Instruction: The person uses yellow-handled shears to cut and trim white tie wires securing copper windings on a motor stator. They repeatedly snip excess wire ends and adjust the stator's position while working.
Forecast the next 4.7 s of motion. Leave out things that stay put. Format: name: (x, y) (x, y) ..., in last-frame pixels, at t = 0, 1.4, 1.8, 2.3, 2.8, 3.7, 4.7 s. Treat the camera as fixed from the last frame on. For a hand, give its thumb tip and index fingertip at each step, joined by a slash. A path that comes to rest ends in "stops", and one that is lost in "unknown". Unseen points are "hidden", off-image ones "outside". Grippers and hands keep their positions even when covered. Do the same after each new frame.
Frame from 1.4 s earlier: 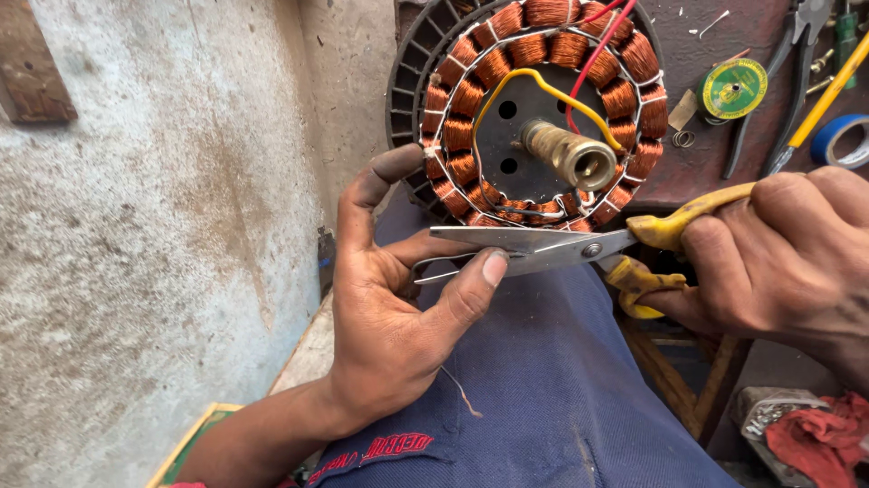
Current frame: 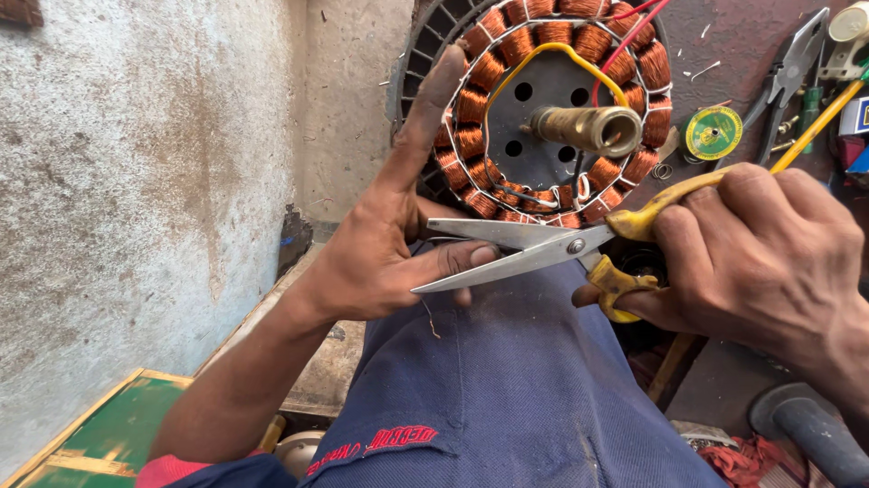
yellow-handled shears: (600, 241) (610, 243) (609, 245) (609, 242) (604, 240) (607, 246) (791, 263)
left hand: (486, 252)/(439, 66) (490, 265)/(408, 120) (480, 254)/(357, 84) (487, 244)/(391, 85) (484, 247)/(411, 99) (495, 255)/(392, 87) (481, 257)/(423, 127)
right hand: (599, 284)/(680, 224) (618, 312)/(690, 229) (617, 309)/(684, 224) (613, 307)/(671, 221) (603, 304)/(671, 225) (615, 336)/(665, 236) (685, 269)/(739, 245)

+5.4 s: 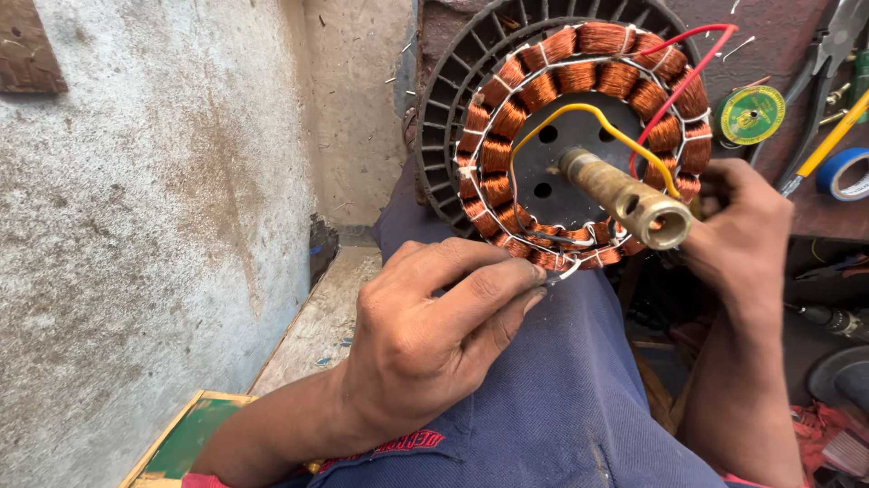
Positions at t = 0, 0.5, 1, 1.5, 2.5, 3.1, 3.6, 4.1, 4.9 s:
yellow-handled shears: (703, 203) (701, 134) stops
thin black wire piece: (546, 282) (546, 275) (572, 291) (581, 294) (616, 282) (585, 294) (573, 298) (571, 300) (558, 303)
left hand: (536, 298)/(531, 272) (533, 287)/(531, 261) (541, 316)/(556, 282) (551, 314)/(566, 275) (534, 308)/(613, 267) (566, 299)/(583, 259) (549, 310)/(563, 280) (549, 316)/(567, 293) (536, 318)/(560, 297)
right hand: (663, 192)/(699, 170) (688, 187)/(717, 166) (574, 287)/(614, 264) (573, 304)/(621, 296) (594, 269)/(622, 278) (579, 310)/(606, 287) (569, 293)/(600, 281) (565, 310)/(589, 285) (563, 334)/(562, 304)

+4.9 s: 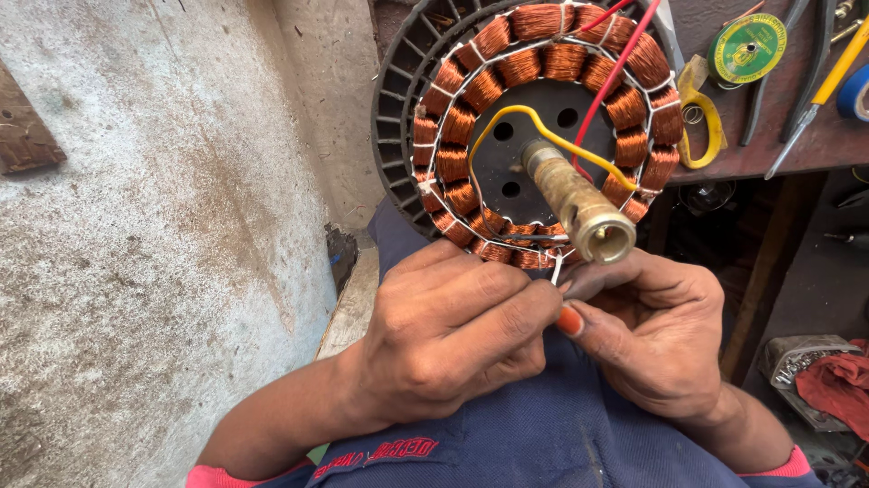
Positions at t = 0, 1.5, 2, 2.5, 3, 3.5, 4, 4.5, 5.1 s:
thin black wire piece: (561, 293) (528, 321) (542, 294) (528, 306) (531, 296) (534, 294) (543, 301) (535, 303) (534, 303)
left hand: (537, 314)/(554, 293) (524, 300)/(520, 275) (520, 298)/(519, 279) (427, 301)/(412, 313) (526, 315)/(511, 292) (528, 304)/(513, 303) (535, 312)/(529, 291) (524, 312)/(520, 291) (524, 309)/(524, 289)
right hand: (575, 320)/(569, 289) (549, 309)/(534, 282) (567, 294)/(556, 268) (596, 282)/(569, 277) (576, 294)/(562, 275) (562, 293)/(557, 280) (571, 297)/(562, 284) (542, 305)/(577, 282) (537, 309)/(566, 278)

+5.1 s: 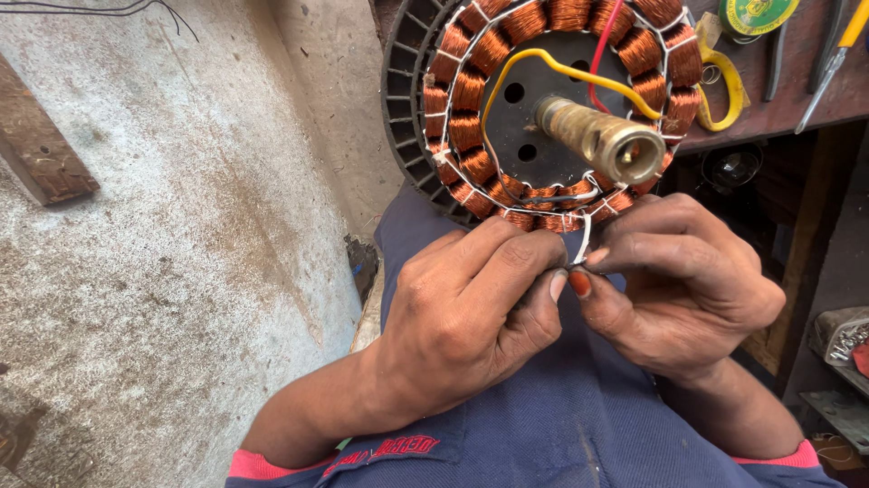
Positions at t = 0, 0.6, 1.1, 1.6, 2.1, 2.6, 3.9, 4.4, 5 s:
thin black wire piece: (570, 268) (576, 267) (589, 270) (569, 284) hidden hidden hidden hidden hidden
yellow lead wire: (542, 53) (542, 53) (542, 53) (542, 53) (542, 53) (542, 53) (541, 49) (508, 89) (458, 100)
left hand: (560, 275)/(559, 252) (569, 274)/(557, 250) (582, 280)/(568, 255) (553, 288)/(541, 267) (408, 203)/(354, 166) (596, 234)/(596, 205) (517, 209)/(529, 183) (534, 238)/(545, 199) (525, 228)/(521, 206)
right hand: (574, 276)/(601, 241) (583, 257)/(618, 232) (597, 264)/(629, 237) (573, 290)/(589, 268) (590, 231)/(616, 213) (626, 243)/(654, 225) (649, 179)/(685, 153) (576, 212)/(575, 171) (554, 230)/(570, 181)

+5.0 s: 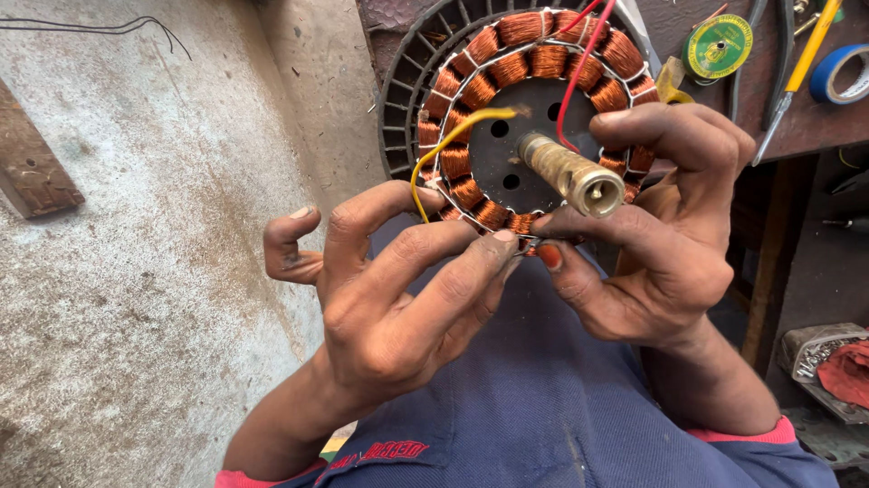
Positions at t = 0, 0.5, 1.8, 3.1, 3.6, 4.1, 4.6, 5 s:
yellow-handled shears: (668, 76) (668, 76) (668, 80) (676, 391) (608, 340) (592, 326) (583, 331) (579, 333)
yellow lead wire: (448, 138) (426, 237) (457, 160) (445, 138) (434, 163) (422, 172) (407, 181) (413, 187)
left hand: (507, 252)/(504, 232) (532, 264)/(527, 244) (502, 261)/(523, 260) (494, 250)/(523, 250) (497, 266)/(522, 259) (497, 261)/(523, 260) (493, 255)/(518, 269) (508, 262)/(526, 273)
right hand: (534, 254)/(548, 210) (548, 252)/(573, 203) (668, 148)/(683, 119) (763, 454)/(669, 389) (705, 426)/(591, 370) (676, 410)/(564, 338) (616, 418)/(608, 395) (603, 414)/(594, 393)

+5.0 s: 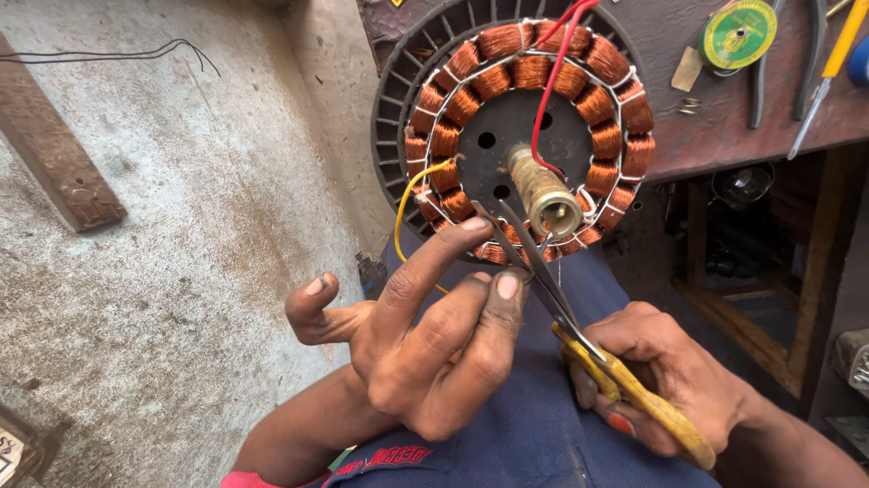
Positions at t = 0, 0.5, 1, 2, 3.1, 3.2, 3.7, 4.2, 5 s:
yellow-handled shears: (581, 344) (581, 351) (737, 338) (814, 216) (835, 235) (829, 238) (802, 233) (790, 219) (765, 248)
yellow lead wire: (402, 203) (363, 153) hidden hidden hidden hidden hidden hidden hidden
left hand: (503, 273)/(519, 286) (450, 280)/(426, 279) (514, 267)/(494, 234) (579, 290)/(581, 273) (576, 284)/(584, 274) (569, 288)/(581, 273) (571, 282)/(568, 264) (605, 277)/(577, 258) (556, 280)/(513, 234)
right hand: (614, 425)/(606, 402) (642, 449)/(600, 397) (774, 465)/(704, 318) (709, 322)/(711, 269) (622, 286)/(661, 251) (621, 290)/(656, 255) (616, 291)/(641, 252) (622, 289)/(641, 248) (669, 321)/(733, 241)

